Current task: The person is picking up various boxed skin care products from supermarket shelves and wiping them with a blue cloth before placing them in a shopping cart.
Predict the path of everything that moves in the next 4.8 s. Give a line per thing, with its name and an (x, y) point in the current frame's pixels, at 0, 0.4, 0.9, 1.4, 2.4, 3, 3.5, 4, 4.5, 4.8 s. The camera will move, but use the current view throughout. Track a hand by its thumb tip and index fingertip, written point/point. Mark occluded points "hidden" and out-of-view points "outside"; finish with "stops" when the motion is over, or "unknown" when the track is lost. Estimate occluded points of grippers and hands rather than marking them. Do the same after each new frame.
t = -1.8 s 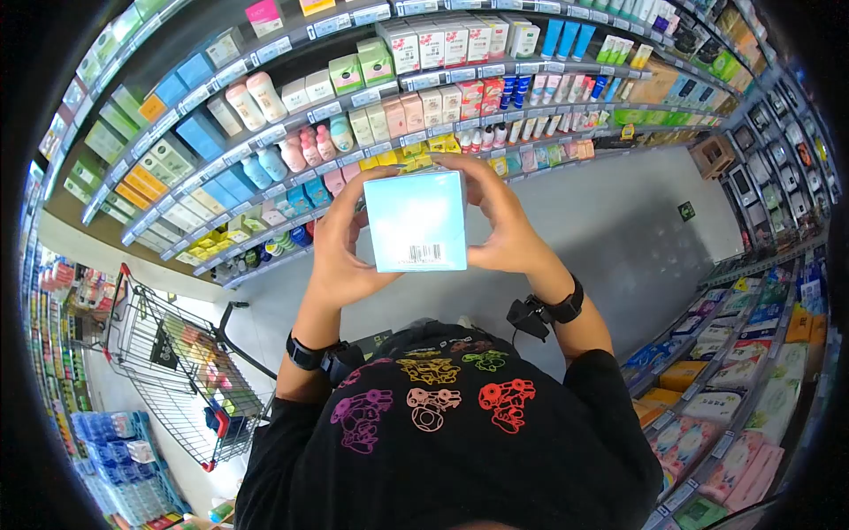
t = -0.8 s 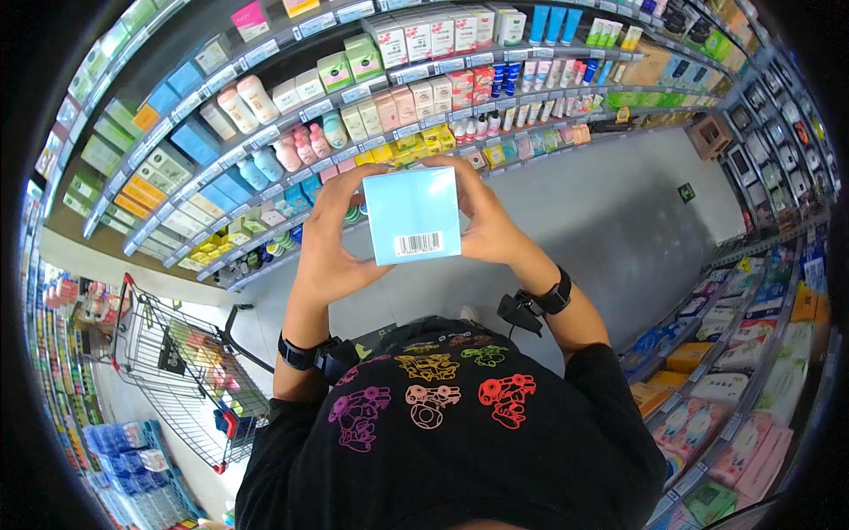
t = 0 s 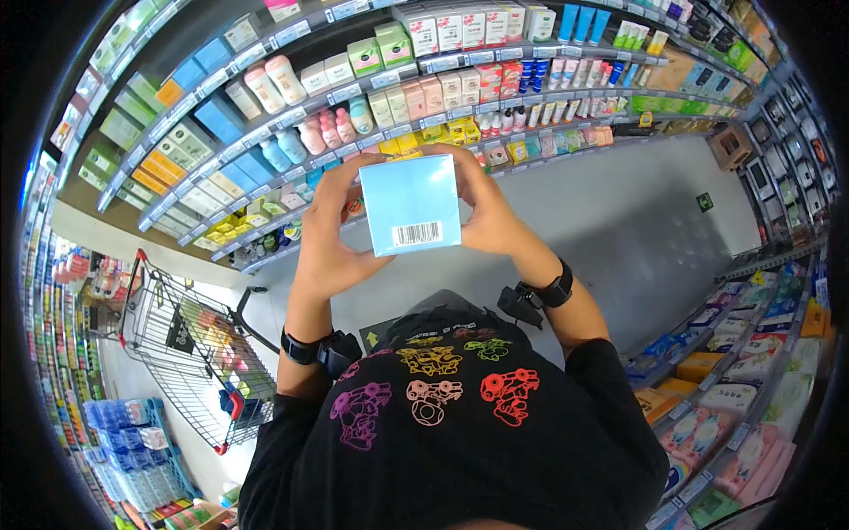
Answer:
light blue skin care box: (411, 204) (430, 197) (448, 197) (433, 218) (438, 213) (431, 222) (417, 219) (406, 220) (406, 213) (409, 209)
left hand: (400, 236)/(376, 160) (426, 230)/(396, 150) (448, 231)/(422, 149) (428, 250)/(401, 170) (434, 244)/(402, 164) (426, 253)/(395, 174) (412, 249)/(374, 175) (403, 249)/(367, 180) (404, 244)/(367, 175) (408, 241)/(372, 174)
right hand: (422, 244)/(425, 150) (446, 235)/(449, 144) (470, 230)/(477, 142) (461, 245)/(458, 161) (458, 242)/(462, 152) (446, 247)/(456, 158) (433, 245)/(436, 156) (427, 245)/(422, 165) (435, 236)/(423, 160) (428, 238)/(424, 158)

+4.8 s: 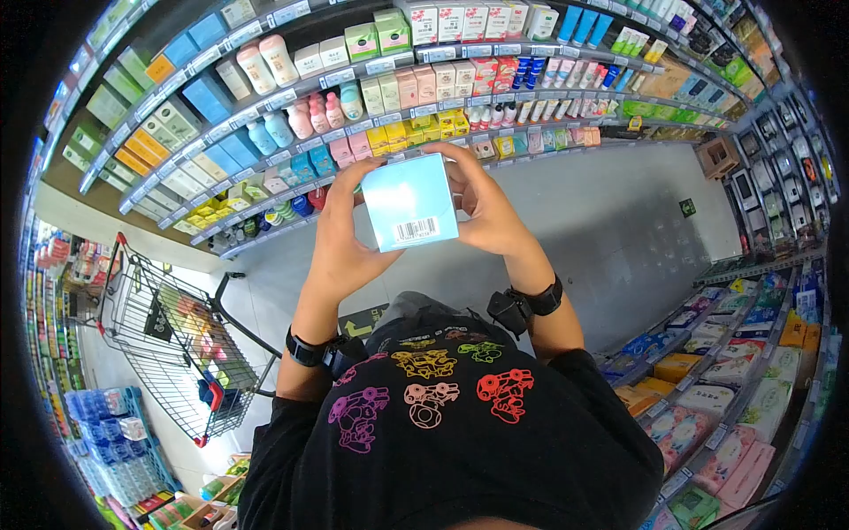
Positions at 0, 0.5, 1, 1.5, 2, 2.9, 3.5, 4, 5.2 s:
light blue skin care box: (410, 201) (395, 202) (391, 215) (376, 223) (374, 221) (383, 208) (384, 208) (348, 206) (270, 202)
left hand: (407, 234)/(376, 163) (404, 242)/(342, 169) (384, 246)/(306, 167) (388, 259)/(328, 182) (390, 268)/(342, 183) (370, 243)/(333, 178) (376, 260)/(348, 187) (322, 251)/(330, 182) (259, 288)/(259, 170)
right hand: (427, 232)/(428, 150) (419, 239)/(419, 137) (402, 243)/(402, 162) (411, 252)/(395, 161) (390, 267)/(418, 157) (398, 233)/(411, 160) (382, 192)/(391, 142) (308, 198)/(306, 162) (145, 344)/(176, 171)

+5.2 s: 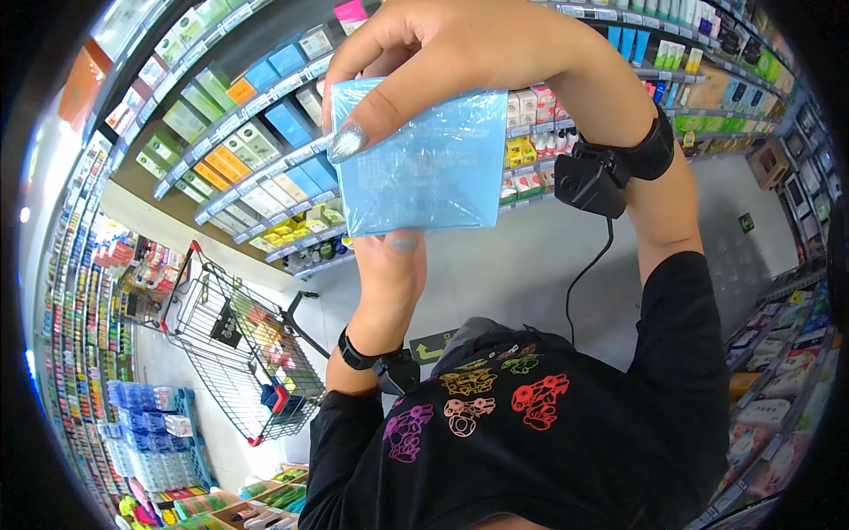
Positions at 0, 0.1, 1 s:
light blue skin care box: (419, 158) (420, 156) (396, 133)
left hand: (397, 225)/(383, 157) (402, 230)/(386, 158) (388, 177)/(379, 134)
right hand: (362, 181)/(360, 120) (365, 182)/(359, 126) (349, 125)/(337, 112)

